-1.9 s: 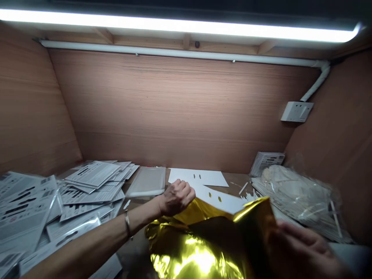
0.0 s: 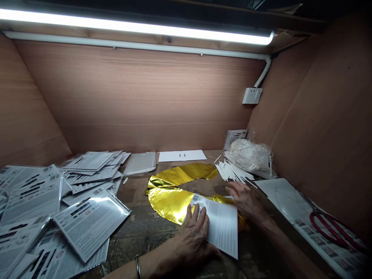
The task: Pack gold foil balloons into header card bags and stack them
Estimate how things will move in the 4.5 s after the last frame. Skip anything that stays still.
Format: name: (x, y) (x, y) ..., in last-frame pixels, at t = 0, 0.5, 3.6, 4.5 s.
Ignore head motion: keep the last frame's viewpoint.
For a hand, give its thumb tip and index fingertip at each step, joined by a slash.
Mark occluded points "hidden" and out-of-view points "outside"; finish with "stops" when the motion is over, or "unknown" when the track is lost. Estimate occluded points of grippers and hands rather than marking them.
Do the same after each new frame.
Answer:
white printed header card: (219, 223) (207, 222) (207, 241) (204, 245)
clear plastic bag: hidden hidden (180, 224) (180, 202)
left hand: (222, 256)/(211, 216) (195, 202)/(192, 199) (179, 202)/(179, 205) (175, 201)/(174, 203)
right hand: (225, 191)/(222, 189) (211, 228)/(204, 206) (223, 241)/(213, 244) (209, 234)/(206, 236)

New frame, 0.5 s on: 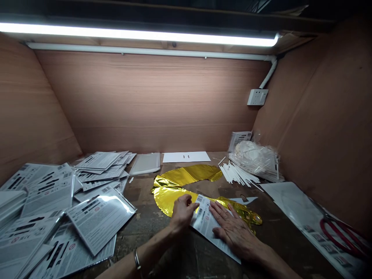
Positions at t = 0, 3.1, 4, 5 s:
white printed header card: (210, 223) (210, 242) (207, 246) hidden
clear plastic bag: hidden (183, 224) (183, 202) (166, 191)
left hand: (199, 203)/(196, 200) (183, 202)/(182, 205) (179, 202)/(178, 204) (164, 191)/(162, 200)
right hand: (215, 229)/(208, 208) (226, 243)/(216, 245) (213, 235)/(210, 237) unknown

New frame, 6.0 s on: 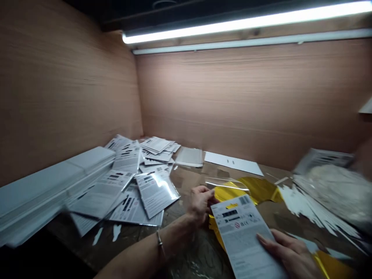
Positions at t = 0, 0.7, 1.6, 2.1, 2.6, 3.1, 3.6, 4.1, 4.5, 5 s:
white printed header card: hidden (250, 226) (265, 224) (264, 225) (264, 223) (249, 219) (240, 212) (237, 205) (241, 199) (241, 209)
clear plastic bag: (230, 198) (242, 197) (265, 226) (263, 226) (264, 225) (249, 221) (241, 216) (238, 207) (242, 202) (242, 212)
white plastic straw: hidden hidden hidden hidden hidden hidden hidden (338, 209) (297, 236) (273, 235)
left hand: (219, 189)/(214, 196) (244, 209)/(244, 204) (263, 223)/(263, 215) (267, 224)/(264, 214) (265, 221)/(261, 210) (253, 212)/(253, 209) (241, 211)/(232, 198) (241, 226)/(236, 219) (256, 223)/(238, 215) (250, 235)/(245, 232)

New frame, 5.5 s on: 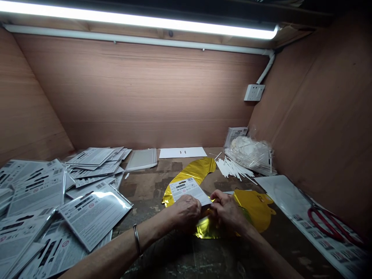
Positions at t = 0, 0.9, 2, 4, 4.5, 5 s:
gold foil balloon: (203, 223) (203, 223) (203, 223) (203, 223) (203, 223) (177, 203)
white printed header card: (189, 193) (187, 200) (187, 202) (92, 154) stops
clear plastic bag: (190, 195) (189, 203) (189, 205) (92, 154) stops
left hand: (195, 214)/(193, 212) (203, 202)/(197, 187) (204, 206)/(199, 188) (107, 158)/(100, 156) (119, 159)/(106, 158) unknown
right hand: (213, 205)/(211, 203) (213, 221)/(210, 225) (269, 226)/(263, 223) unknown

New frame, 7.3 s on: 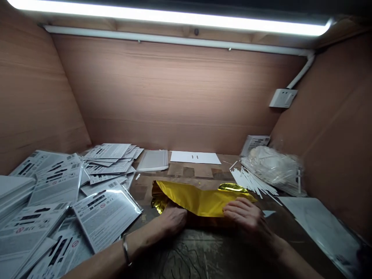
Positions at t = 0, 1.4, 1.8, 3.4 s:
gold foil balloon: (203, 203) (197, 208) (197, 208) (224, 213)
left hand: (188, 215)/(188, 220) (161, 198)/(159, 197) (162, 188)/(160, 189) (237, 177)/(237, 185)
right hand: (232, 216)/(222, 215) (221, 219)/(214, 202) (226, 221)/(218, 203) (241, 193)/(245, 194)

